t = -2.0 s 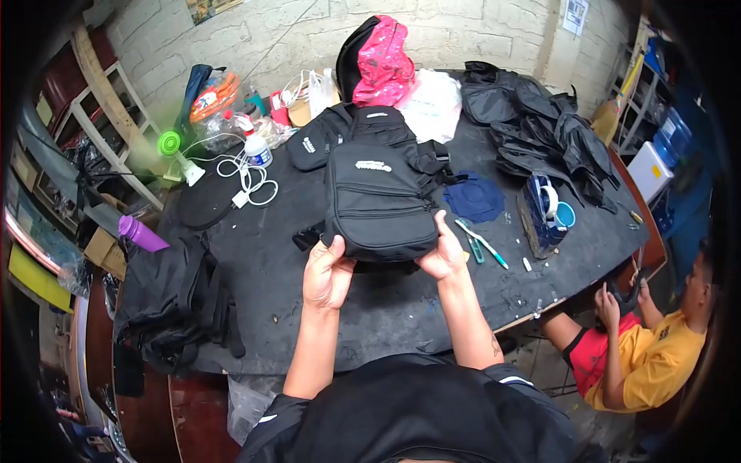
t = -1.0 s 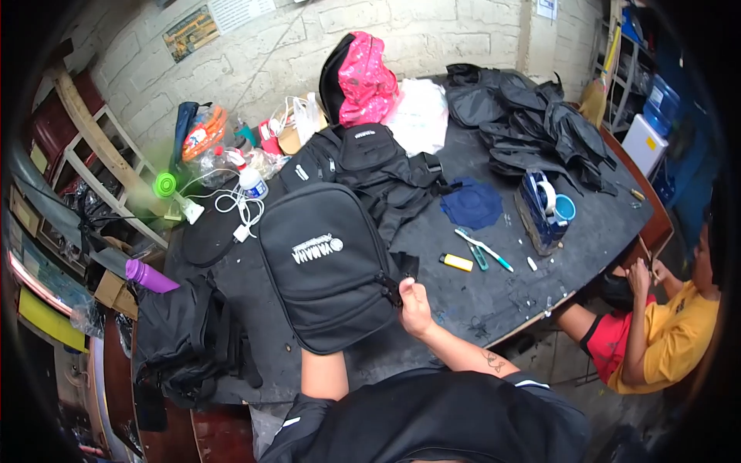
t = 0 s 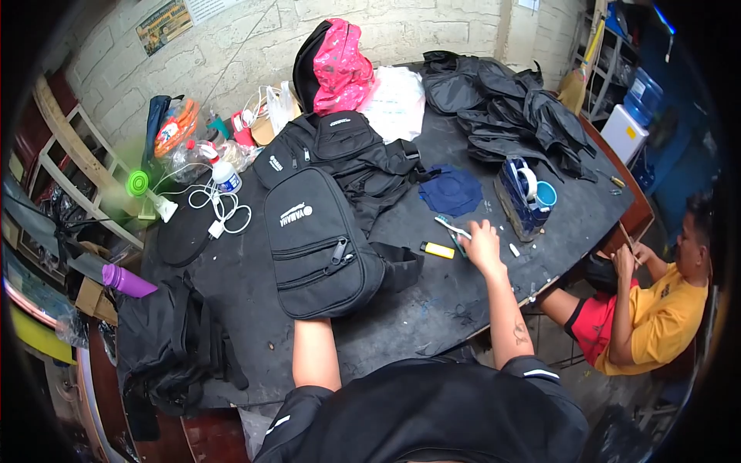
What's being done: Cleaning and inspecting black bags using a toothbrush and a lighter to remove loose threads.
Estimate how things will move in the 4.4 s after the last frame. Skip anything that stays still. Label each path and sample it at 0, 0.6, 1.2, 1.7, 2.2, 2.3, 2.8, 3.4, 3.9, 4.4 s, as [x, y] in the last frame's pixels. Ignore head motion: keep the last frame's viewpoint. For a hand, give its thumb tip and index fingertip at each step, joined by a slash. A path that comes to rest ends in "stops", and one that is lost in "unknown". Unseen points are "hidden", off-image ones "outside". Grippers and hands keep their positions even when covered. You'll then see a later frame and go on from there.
black Yamaha leg bag: hidden hidden hidden hidden [323, 227] [349, 219] [351, 196] [351, 210] [318, 229] [338, 268]
white and teal toothbrush: [459, 231] [420, 198] [340, 260] [429, 223] [454, 246] stops
right hand: [465, 237]/[471, 230] [431, 217]/[428, 215] [372, 260]/[380, 253] [440, 233]/[444, 235] [388, 194]/[347, 202] [409, 180]/[368, 185] [415, 186]/[389, 185] [418, 202]/[400, 200] [386, 345]/[358, 329] [368, 180]/[373, 196]

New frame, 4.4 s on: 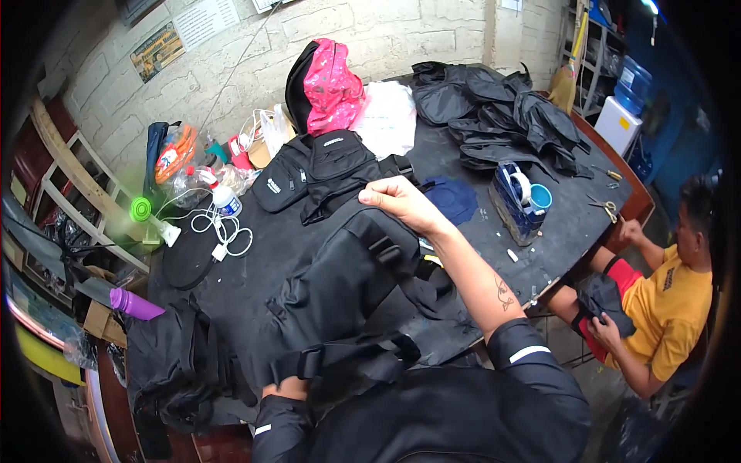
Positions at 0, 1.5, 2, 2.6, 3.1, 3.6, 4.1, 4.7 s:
black Yamaha leg bag: [338, 284] [330, 304] [328, 303] [343, 243] [337, 227] [332, 220] [337, 229] [275, 239]
left hand: [292, 312]/[289, 286] [334, 308]/[323, 277] [347, 316]/[333, 284] [327, 275]/[325, 245] [313, 252]/[323, 228] [293, 238]/[316, 225] [309, 245]/[334, 228] [285, 242]/[292, 220]
right hand: [361, 198]/[367, 213] [378, 220]/[351, 224] [381, 227]/[352, 226] [414, 150]/[396, 164] [404, 183]/[358, 210] [406, 164]/[362, 174] [349, 173]/[360, 160] [365, 214]/[358, 228]

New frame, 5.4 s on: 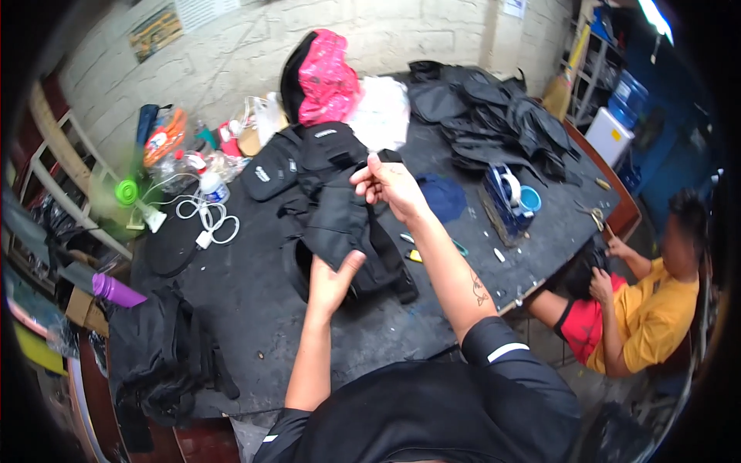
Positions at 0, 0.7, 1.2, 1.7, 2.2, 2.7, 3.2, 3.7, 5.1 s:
black Yamaha leg bag: [345, 237] [336, 235] [345, 235] [319, 233] [327, 231] [317, 229] [317, 234] [350, 236] [356, 283]
white and teal toothbrush: [409, 238] [439, 244] [541, 200] [542, 219] [454, 210] [369, 244] [366, 246] [347, 111] [446, 257]
left hand: [355, 249]/[339, 230] [314, 225]/[335, 215] [352, 241]/[348, 226] [316, 220]/[321, 207] [321, 225]/[329, 212] [303, 230]/[313, 213] [301, 231]/[311, 214] [427, 307]/[422, 280] [347, 234]/[305, 197]
right hand: [377, 155]/[363, 181] [460, 250]/[463, 247] [556, 193]/[556, 195] [554, 232]/[555, 226] [473, 215]/[473, 209] [402, 237]/[401, 232] [392, 252]/[392, 250] [345, 160]/[358, 148] [356, 224]/[366, 230]

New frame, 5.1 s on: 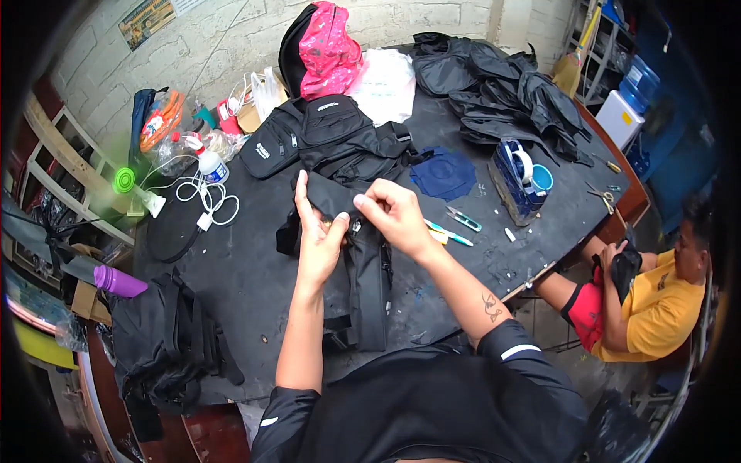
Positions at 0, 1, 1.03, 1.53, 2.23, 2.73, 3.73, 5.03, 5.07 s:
black Yamaha leg bag: [357, 266] [352, 257] [353, 252] [339, 264] [373, 248] [339, 237] [381, 258] [351, 221] [352, 220]
left hand: [345, 214]/[299, 176] [312, 226]/[279, 194] [307, 222]/[279, 193] [343, 203]/[340, 200] [294, 202]/[333, 202] [236, 229]/[254, 211] [299, 259]/[305, 256] [253, 206]/[265, 187] [253, 205]/[266, 185]
right hand: [355, 203]/[366, 208] [398, 207]/[379, 213] [400, 210]/[382, 215] [390, 195]/[384, 194] [399, 234]/[374, 178] [396, 197]/[378, 185] [432, 215]/[443, 201] [401, 152]/[407, 127] [403, 151]/[406, 127]

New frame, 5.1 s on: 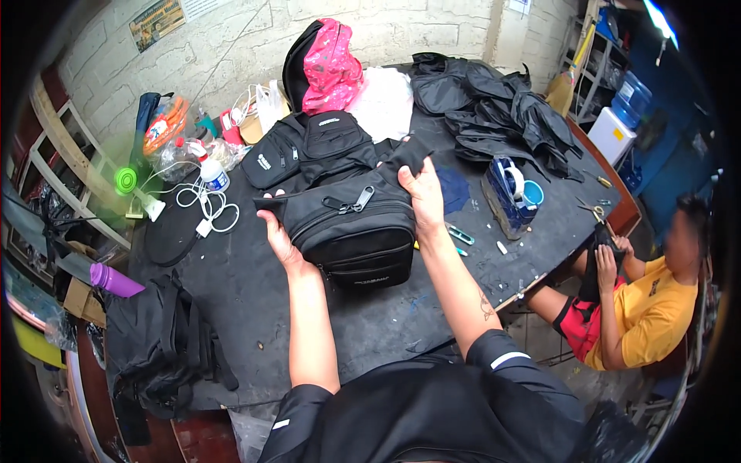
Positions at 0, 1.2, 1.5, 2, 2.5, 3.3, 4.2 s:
black Yamaha leg bag: [353, 229] [354, 231] [358, 251] [367, 299] [370, 309] [330, 290] [353, 311]
left hand: [258, 211]/[271, 193] [349, 138]/[366, 159] [311, 151]/[329, 165] [314, 235]/[310, 217] [317, 237]/[308, 234] [235, 264]/[249, 258] [311, 235]/[303, 229]
right hand: [403, 165]/[406, 143] [370, 191]/[406, 161] [406, 186]/[409, 160] [356, 245]/[353, 190] [329, 269]/[325, 241] [533, 74]/[527, 76] [348, 227]/[348, 222]

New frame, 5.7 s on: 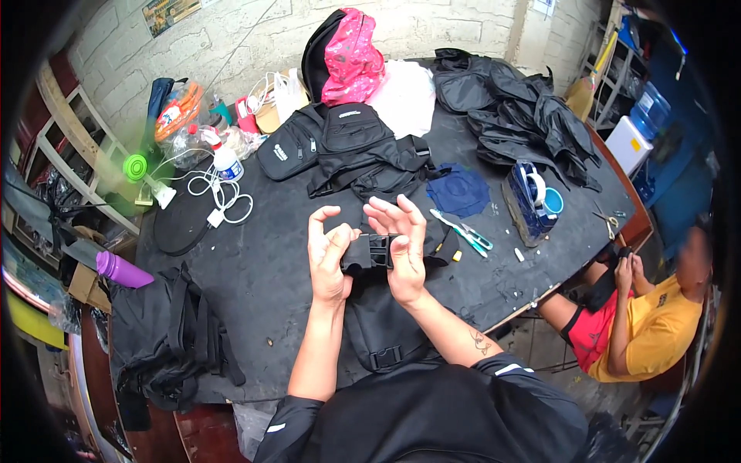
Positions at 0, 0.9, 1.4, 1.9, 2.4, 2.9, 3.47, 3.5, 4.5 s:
black Yamaha leg bag: [382, 318] [371, 289] [367, 287] [383, 295] [384, 299] [392, 309] stops
teal thread snips: [477, 237] [477, 237] [477, 237] [477, 237] [484, 237] [488, 237] [408, 221] [407, 221] [413, 217]
left hand: [346, 228]/[335, 209] [252, 212]/[246, 199] [267, 259]/[268, 246] [291, 231]/[273, 198] [371, 211]/[372, 202] [366, 203]/[374, 212] [374, 204]/[388, 212] [374, 205]/[389, 212] [391, 217]/[380, 220]
right hand: [404, 239]/[401, 198] [459, 204]/[465, 171] [430, 201]/[456, 185] [411, 205]/[434, 196] [457, 241]/[463, 227] [489, 233]/[489, 229] [405, 223]/[407, 207] [407, 224]/[408, 208] [415, 224]/[419, 210]

